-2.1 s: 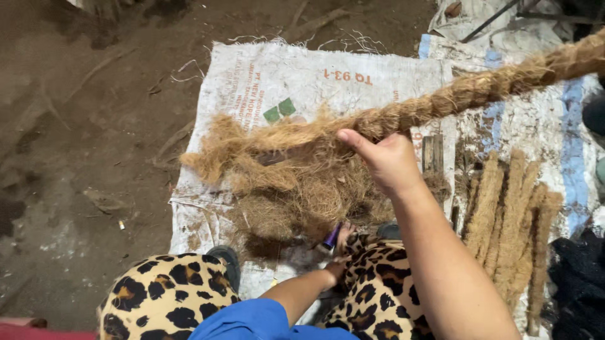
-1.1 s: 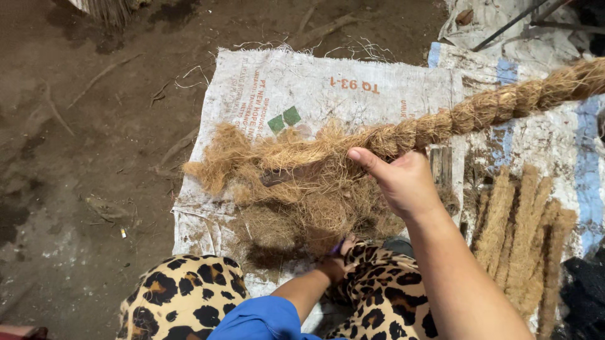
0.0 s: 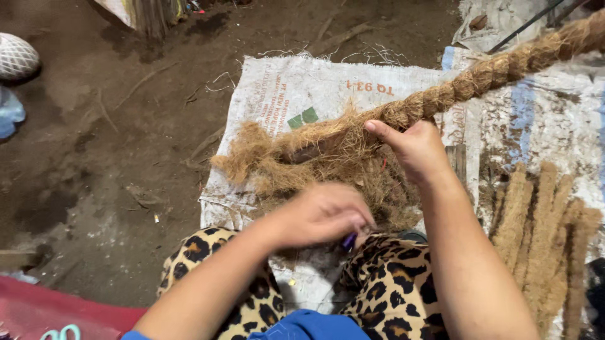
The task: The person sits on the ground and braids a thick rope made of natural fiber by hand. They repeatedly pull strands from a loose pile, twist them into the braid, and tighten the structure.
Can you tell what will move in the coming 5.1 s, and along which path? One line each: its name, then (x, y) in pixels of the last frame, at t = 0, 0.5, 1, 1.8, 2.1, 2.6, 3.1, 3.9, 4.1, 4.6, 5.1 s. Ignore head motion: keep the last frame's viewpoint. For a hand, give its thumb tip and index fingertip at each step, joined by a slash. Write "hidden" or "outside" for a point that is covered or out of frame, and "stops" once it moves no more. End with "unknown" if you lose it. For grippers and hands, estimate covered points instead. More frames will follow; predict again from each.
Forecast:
thick coconut fiber rope: (444, 94) (387, 114) (381, 123) (377, 123) (369, 124) (356, 115) (355, 114) (358, 117) (349, 119) (353, 118) (346, 119)
left hand: (353, 215)/(361, 219) (312, 168)/(319, 156) (312, 173)/(324, 164) (299, 171)/(284, 187) (303, 200)/(305, 186) (320, 191)/(302, 144) (304, 198)/(310, 162) (312, 194)/(311, 191) (312, 195)/(309, 192) (322, 186)/(305, 155) (309, 182)/(315, 171)
right hand: (371, 125)/(409, 149) (350, 158)/(394, 162) (350, 166)/(388, 167) (342, 161)/(386, 166) (337, 154)/(380, 158) (323, 151)/(341, 147) (323, 149)/(362, 150) (322, 164)/(361, 170) (316, 174)/(349, 163) (322, 166)/(356, 158) (319, 176)/(348, 170)

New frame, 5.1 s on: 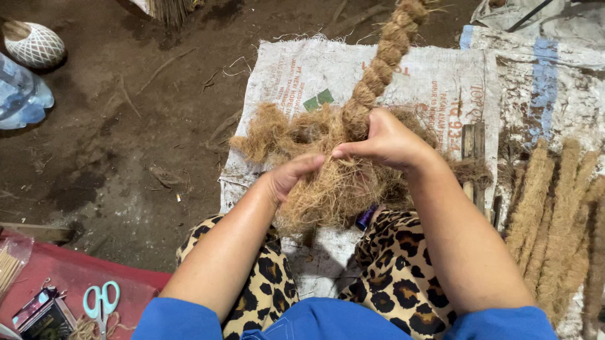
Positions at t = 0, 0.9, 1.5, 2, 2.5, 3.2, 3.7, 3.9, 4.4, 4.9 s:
thick coconut fiber rope: (362, 98) (358, 97) (353, 94) (345, 92) (347, 91) (353, 88) (333, 87) (327, 87) (365, 91) (343, 96)
left hand: (326, 158)/(331, 153) (344, 157)/(323, 144) (334, 167)/(333, 163) (336, 168)/(303, 149) (330, 167)/(337, 153) (331, 157)/(321, 152) (317, 137)/(309, 161) (312, 136)/(325, 153) (322, 158)/(338, 191) (317, 165)/(319, 214)
right hand: (336, 152)/(364, 146) (340, 151)/(370, 144) (335, 163)/(356, 143) (328, 156)/(347, 145) (332, 155)/(338, 146) (366, 120)/(356, 135) (349, 149)/(356, 161) (361, 129)/(374, 149) (354, 139)/(372, 148) (344, 142)/(353, 141)

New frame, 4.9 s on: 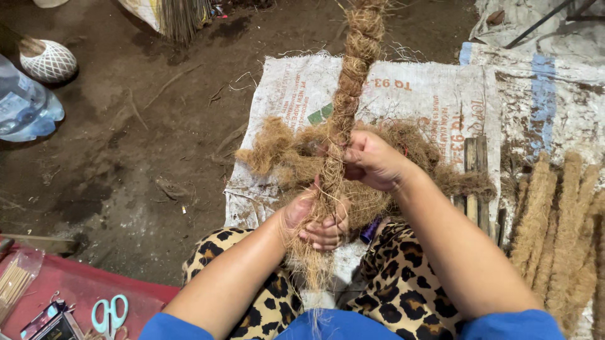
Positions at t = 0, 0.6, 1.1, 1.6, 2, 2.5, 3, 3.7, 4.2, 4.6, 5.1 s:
thick coconut fiber rope: (344, 109) (340, 105) (341, 103) (338, 104) (326, 103) (314, 104) (322, 104) (323, 102) (340, 105) (349, 109) (357, 108)
left hand: (319, 175)/(321, 223) (316, 164)/(327, 210) (327, 161)/(359, 196) (322, 157)/(319, 151) (307, 149)/(309, 140) (300, 140)/(333, 145) (307, 150)/(310, 143) (307, 155)/(321, 146) (314, 166)/(335, 178) (309, 168)/(322, 191) (318, 172)/(342, 206)
right hand: (345, 152)/(354, 152) (344, 137)/(346, 152) (347, 137)/(337, 125) (342, 133)/(343, 133) (347, 137)/(352, 125) (316, 176)/(319, 152) (345, 146)/(345, 133) (346, 151)/(369, 172) (347, 151)/(365, 164) (344, 160)/(326, 153) (347, 167)/(347, 175)

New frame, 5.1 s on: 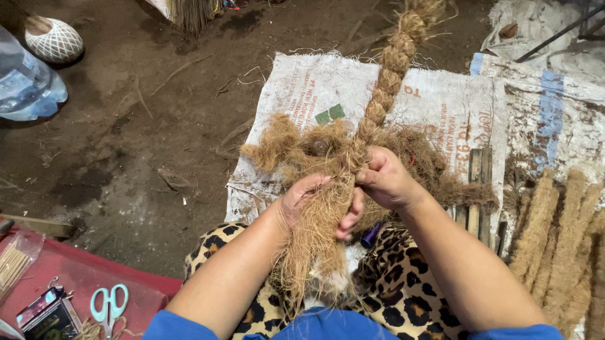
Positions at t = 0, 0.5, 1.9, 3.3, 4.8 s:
thick coconut fiber rope: (374, 113) (369, 112) (349, 107) (362, 115) (369, 111)
left hand: (332, 175)/(353, 211) (327, 158)/(336, 158) (346, 162)/(327, 141) (332, 186)/(337, 217) (340, 178)/(346, 153)
right hand: (360, 172)/(358, 179) (362, 160)/(360, 153) (360, 161)/(370, 176) (351, 174)/(365, 180) (359, 150)/(379, 156)

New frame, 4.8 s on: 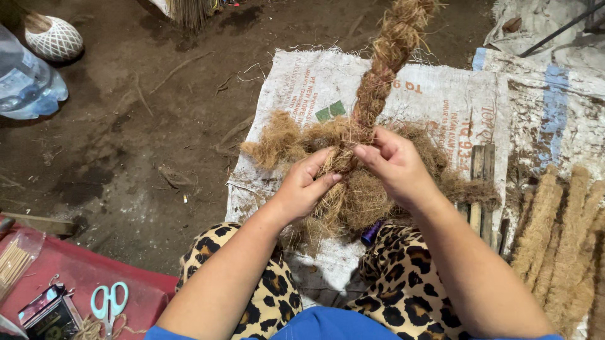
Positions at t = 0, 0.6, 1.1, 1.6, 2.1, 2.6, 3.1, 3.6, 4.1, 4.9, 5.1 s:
thick coconut fiber rope: (367, 110) (358, 109) (379, 112) (378, 113) (381, 113) (377, 113) stops
left hand: (337, 177)/(344, 152) (335, 176)/(344, 151) (312, 161)/(323, 151) (328, 179)/(336, 172) (314, 145)/(322, 138) (323, 159)/(334, 154) (327, 182)/(338, 173) (336, 181)/(344, 162) (343, 199)/(334, 170) (334, 193)/(329, 170) (321, 170)/(345, 172)
right hand: (357, 149)/(377, 154) (343, 173)/(351, 159) (351, 161)/(379, 159) (357, 159)/(388, 154) (356, 160)/(388, 157) (354, 167)/(385, 161) (357, 166)/(389, 159) (353, 165)/(380, 158) (348, 169)/(369, 163) (351, 173)/(382, 167) (348, 177)/(371, 174)

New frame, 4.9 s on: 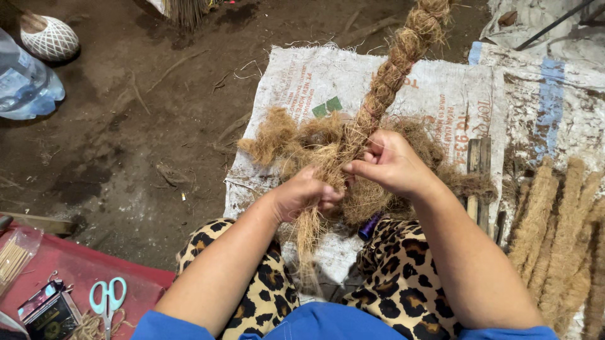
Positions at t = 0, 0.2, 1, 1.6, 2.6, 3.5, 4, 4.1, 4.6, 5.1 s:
thick coconut fiber rope: (372, 108) (371, 107) (364, 106) (356, 106) (363, 113) (391, 115) (377, 108) (369, 106) (354, 104) (351, 108)
left hand: (332, 187)/(327, 164) (317, 164)/(343, 166) (339, 172)/(343, 179) (336, 167)/(319, 162) (326, 190)/(322, 227) (328, 202)/(354, 244) (302, 150)/(309, 132) (327, 173)/(323, 138) (336, 171)/(320, 147) (344, 171)/(340, 152)
right hand: (348, 166)/(379, 161) (345, 171)/(368, 168) (357, 161)/(368, 159) (364, 156)/(391, 177) (352, 172)/(360, 172) (366, 196)/(346, 187) (360, 146)/(378, 160) (354, 142)/(365, 152) (342, 137)/(360, 149) (337, 143)/(350, 151)

